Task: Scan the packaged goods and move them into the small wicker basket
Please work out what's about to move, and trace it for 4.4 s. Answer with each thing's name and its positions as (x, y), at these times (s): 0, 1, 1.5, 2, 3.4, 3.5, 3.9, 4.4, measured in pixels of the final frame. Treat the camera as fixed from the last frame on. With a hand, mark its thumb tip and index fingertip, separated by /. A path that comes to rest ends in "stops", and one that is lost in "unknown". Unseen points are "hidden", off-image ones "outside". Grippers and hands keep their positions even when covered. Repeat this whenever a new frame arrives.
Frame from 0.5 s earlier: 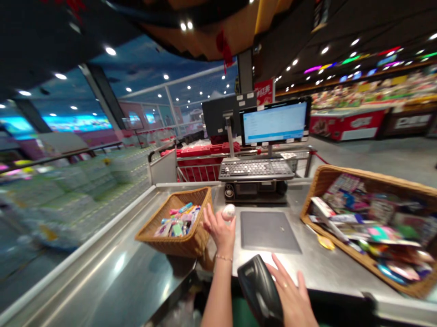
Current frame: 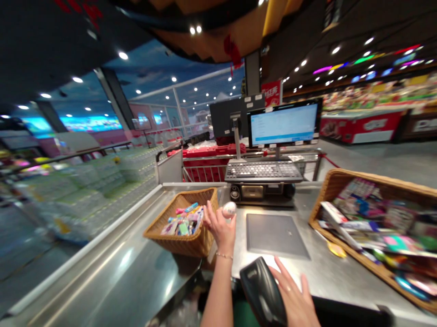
black handheld barcode scanner: (262, 291) (253, 291) hidden hidden (267, 293) (269, 294) (275, 293) (288, 295)
white egg-shaped candy: (229, 210) (215, 210) (207, 211) hidden hidden hidden hidden hidden
left hand: (231, 214)/(224, 210) (218, 214)/(209, 210) (211, 214)/(201, 210) (207, 214)/(196, 206) (230, 213)/(222, 203) (232, 213)/(224, 203) (239, 213)/(230, 203) (253, 215)/(244, 203)
right hand: (274, 294)/(260, 282) (264, 294)/(251, 281) unknown

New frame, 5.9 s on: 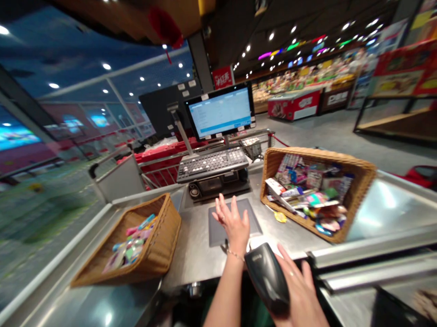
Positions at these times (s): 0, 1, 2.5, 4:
black handheld barcode scanner: (266, 276) (279, 272) (282, 271) (234, 289)
yellow round lollipop: (280, 217) (280, 217) (261, 214) (208, 212)
left hand: (242, 212)/(234, 197) (266, 217)/(260, 201) (249, 217)/(252, 216) (198, 220)/(202, 218)
right hand: (275, 291)/(264, 260) (289, 287)/(279, 254) (292, 287)/(280, 254) (244, 301)/(232, 274)

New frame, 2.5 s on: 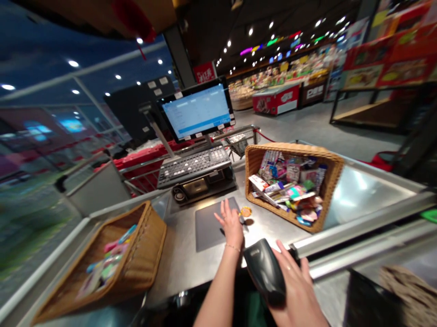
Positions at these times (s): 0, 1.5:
black handheld barcode scanner: (264, 271) (216, 297)
yellow round lollipop: (246, 213) (189, 219)
left hand: (235, 217)/(238, 216) (180, 228)/(184, 225)
right hand: (274, 285)/(262, 253) (226, 309)/(215, 282)

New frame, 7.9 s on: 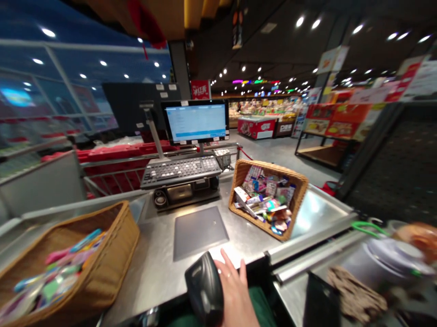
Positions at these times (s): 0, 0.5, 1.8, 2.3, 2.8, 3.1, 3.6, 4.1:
black handheld barcode scanner: (204, 287) (225, 290) (244, 269) (241, 284) (243, 282) (244, 282) (243, 288) (234, 292)
small white and orange packet: (241, 194) (241, 194) (247, 205) (236, 223) (238, 223) (233, 226) (222, 220) (205, 218)
right hand: (211, 309)/(206, 274) (223, 295)/(216, 261) (255, 271)/(245, 257) (253, 291)/(240, 270) (254, 289)/(242, 268) (252, 294)/(243, 266) (251, 306)/(245, 271) (241, 308)/(235, 275)

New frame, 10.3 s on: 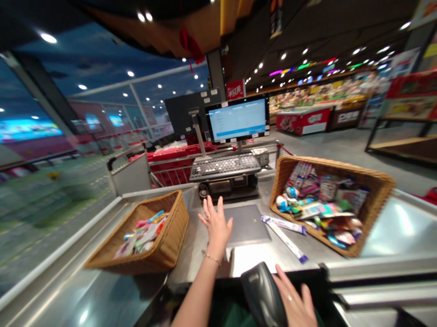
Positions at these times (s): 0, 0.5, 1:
left hand: (227, 219)/(221, 198) (238, 219)/(234, 200) (252, 225)/(256, 207)

